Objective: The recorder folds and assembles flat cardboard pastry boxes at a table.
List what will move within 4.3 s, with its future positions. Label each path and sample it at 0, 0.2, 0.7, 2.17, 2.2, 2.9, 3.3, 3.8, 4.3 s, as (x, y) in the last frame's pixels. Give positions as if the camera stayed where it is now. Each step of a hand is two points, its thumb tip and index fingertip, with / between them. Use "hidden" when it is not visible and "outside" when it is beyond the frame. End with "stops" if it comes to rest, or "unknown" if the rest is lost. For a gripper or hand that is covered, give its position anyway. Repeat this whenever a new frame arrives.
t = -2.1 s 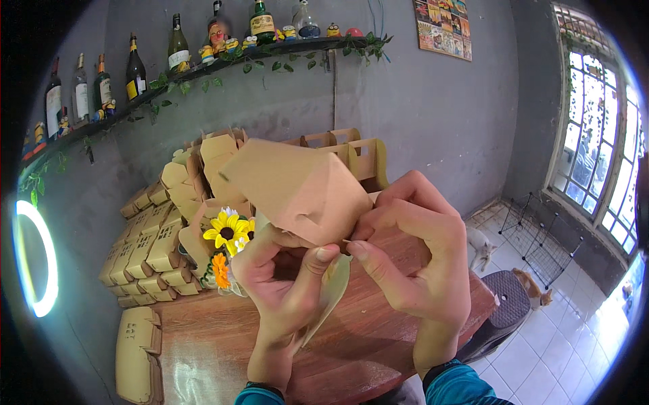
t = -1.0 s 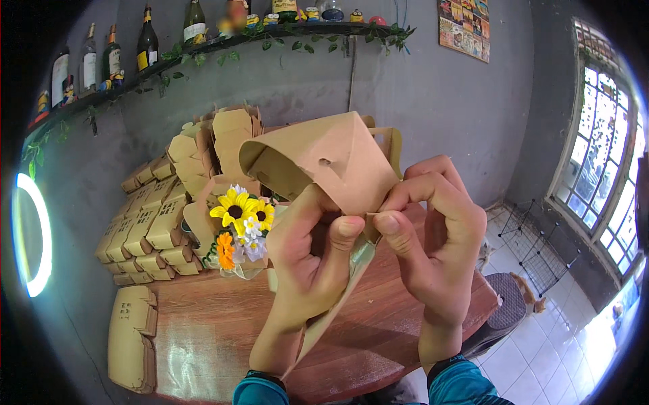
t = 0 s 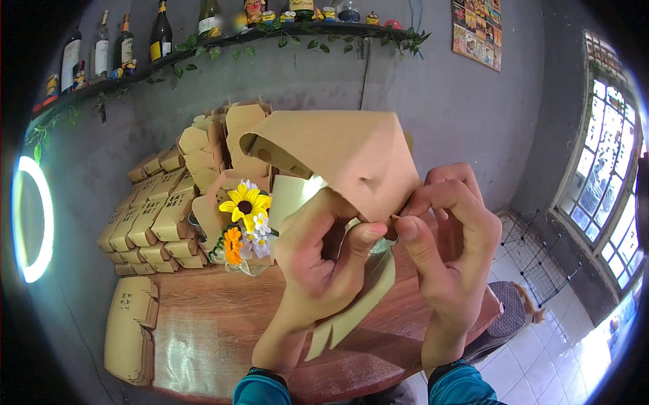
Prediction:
brown cardboard pastry box: (340, 177) (345, 178) (374, 184) (354, 172) (352, 174) (349, 192) (371, 161) (416, 116) (371, 135)
left hand: (380, 216)/(365, 207) (387, 222)/(369, 212) (403, 237)/(382, 222) (404, 244)/(384, 194) (407, 244)/(386, 195) (393, 242)/(382, 189) (382, 228)/(401, 219) (399, 219)/(381, 152) (371, 272)/(314, 139)
right hand: (399, 221)/(412, 211) (402, 228)/(415, 214) (406, 249)/(425, 228) (410, 242)/(410, 168) (411, 245)/(410, 171) (407, 237)/(400, 179) (466, 213)/(458, 117) (464, 169)/(481, 134) (438, 244)/(458, 123)

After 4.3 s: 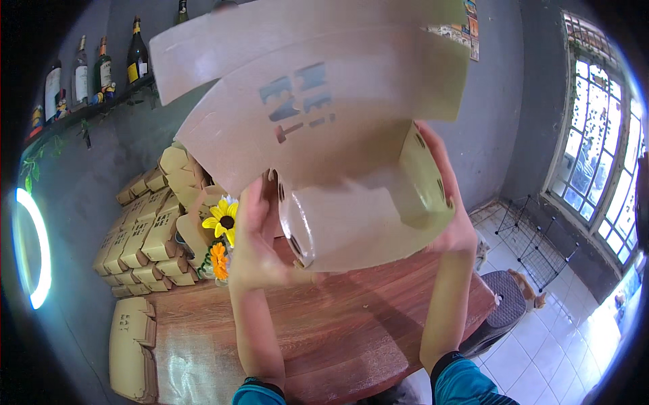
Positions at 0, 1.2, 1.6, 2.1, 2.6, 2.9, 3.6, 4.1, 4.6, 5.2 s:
brown cardboard pastry box: (335, 142) (357, 139) (337, 124) (344, 125) (349, 127) (361, 113) (355, 117) (346, 144) (328, 183) (342, 211)
left hand: (347, 279)/(281, 151) (341, 277)/(296, 168) (341, 225)/(278, 155) (313, 182)/(297, 152) (280, 171)/(286, 151) (310, 168)/(309, 139) (270, 170)/(256, 133) (268, 163)/(275, 147) (281, 182)/(272, 159) (294, 169)/(295, 165)
right hand: (412, 249)/(429, 120) (391, 256)/(416, 129) (374, 213)/(375, 142) (367, 174)/(374, 149) (384, 198)/(387, 140) (398, 157)/(422, 115) (412, 184)/(416, 126) (404, 174)/(399, 157) (406, 220)/(381, 183) (411, 191)/(388, 153)

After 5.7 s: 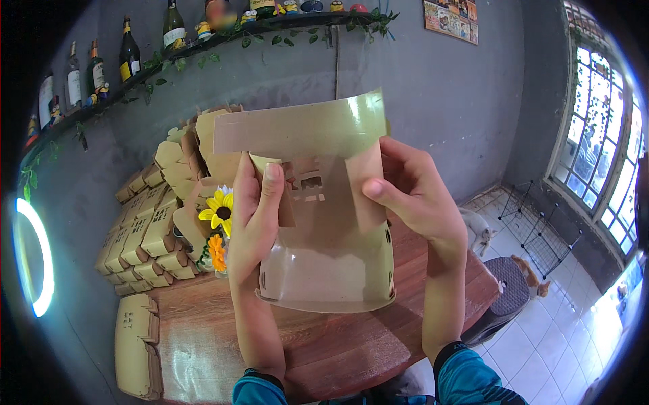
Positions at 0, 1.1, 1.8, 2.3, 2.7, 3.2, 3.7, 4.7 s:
brown cardboard pastry box: (322, 208) (347, 214) (349, 231) (330, 211) (305, 209) (296, 222) (300, 233) (336, 241)
left hand: (276, 161)/(278, 140) (272, 179)/(258, 124) (325, 227)/(339, 180) (297, 188)/(298, 168) (275, 193)/(253, 139) (253, 206)/(238, 130) (254, 197)/(260, 134) (295, 220)/(300, 180)
right hand: (366, 186)/(347, 142) (420, 168)/(417, 132) (394, 185)/(389, 165) (364, 161)/(362, 145) (313, 214)/(298, 136) (322, 214)/(302, 144) (422, 201)/(402, 174) (409, 208)/(413, 150)

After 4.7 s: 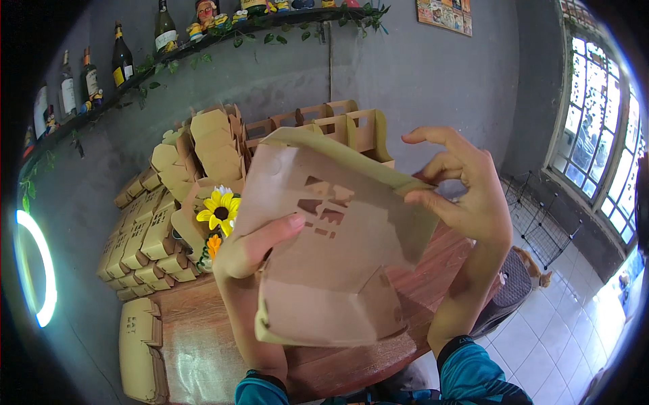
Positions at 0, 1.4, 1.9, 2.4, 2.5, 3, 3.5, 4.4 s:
brown cardboard pastry box: (333, 238) (344, 237) (353, 221) (355, 200) (353, 201) (337, 198) (328, 194) (327, 199)
left hand: (290, 218)/(295, 177) (331, 221)/(344, 158) (325, 172)/(318, 145) (309, 172)/(309, 160) (312, 176)/(313, 163) (317, 174)/(307, 169) (303, 172)/(289, 167) (306, 173)/(298, 170)
right hand: (406, 202)/(408, 143) (369, 170)/(382, 164) (371, 152)/(389, 140) (359, 158)/(363, 152) (352, 161)/(354, 149) (349, 166)/(347, 162) (322, 178)/(326, 174) (322, 181)/(324, 180)

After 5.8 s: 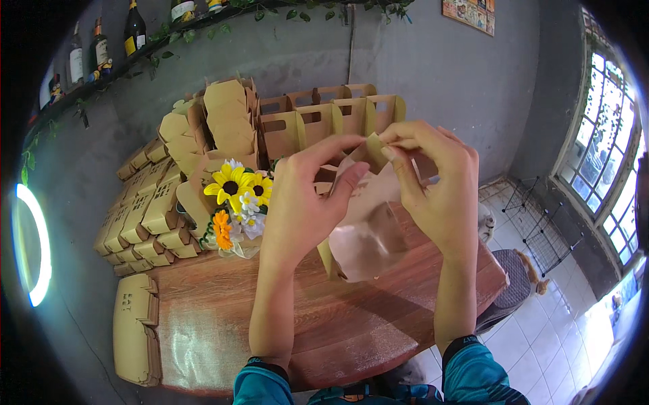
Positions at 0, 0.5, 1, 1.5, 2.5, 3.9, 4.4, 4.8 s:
brown cardboard pastry box: (363, 213) (366, 238) (361, 239) (356, 237) (362, 194) (345, 148) stops
left hand: (363, 166)/(357, 151) (363, 174)/(357, 165) (361, 178)/(359, 169) (362, 173)/(359, 165) (343, 139)/(344, 140) (310, 151)/(303, 144) (300, 147)/(288, 148) (309, 148)/(290, 143)
right hand: (396, 148)/(395, 143) (392, 171)/(387, 163) (391, 170)/(391, 168) (383, 165)/(386, 163) (375, 146)/(370, 149) (333, 155)/(349, 141) (324, 151)/(325, 136) (338, 148)/(343, 135)

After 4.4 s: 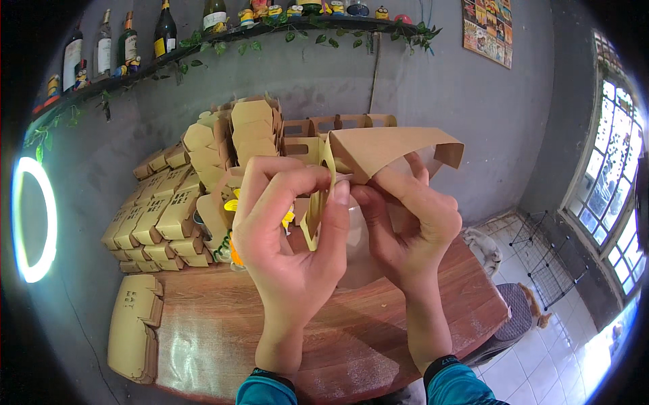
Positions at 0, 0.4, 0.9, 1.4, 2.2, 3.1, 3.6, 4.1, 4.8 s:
brown cardboard pastry box: (370, 192) (373, 190) (386, 183) (396, 191) (431, 192) (417, 188) (420, 185) (405, 181) (425, 195)
left hand: (336, 183)/(325, 184) (344, 185)/(329, 180) (377, 199)/(352, 164) (381, 193)/(375, 193) (370, 193)/(368, 190) (360, 187)/(366, 171) (352, 179)/(358, 164) (370, 187)/(369, 172) (373, 182)/(371, 167)
right hand: (356, 188)/(360, 175) (369, 186)/(375, 175) (381, 186)/(386, 174) (391, 187)/(398, 180) (412, 185)/(419, 160) (396, 182)/(403, 164) (394, 184)/(392, 165) (391, 180)/(395, 162) (399, 179)/(398, 157)

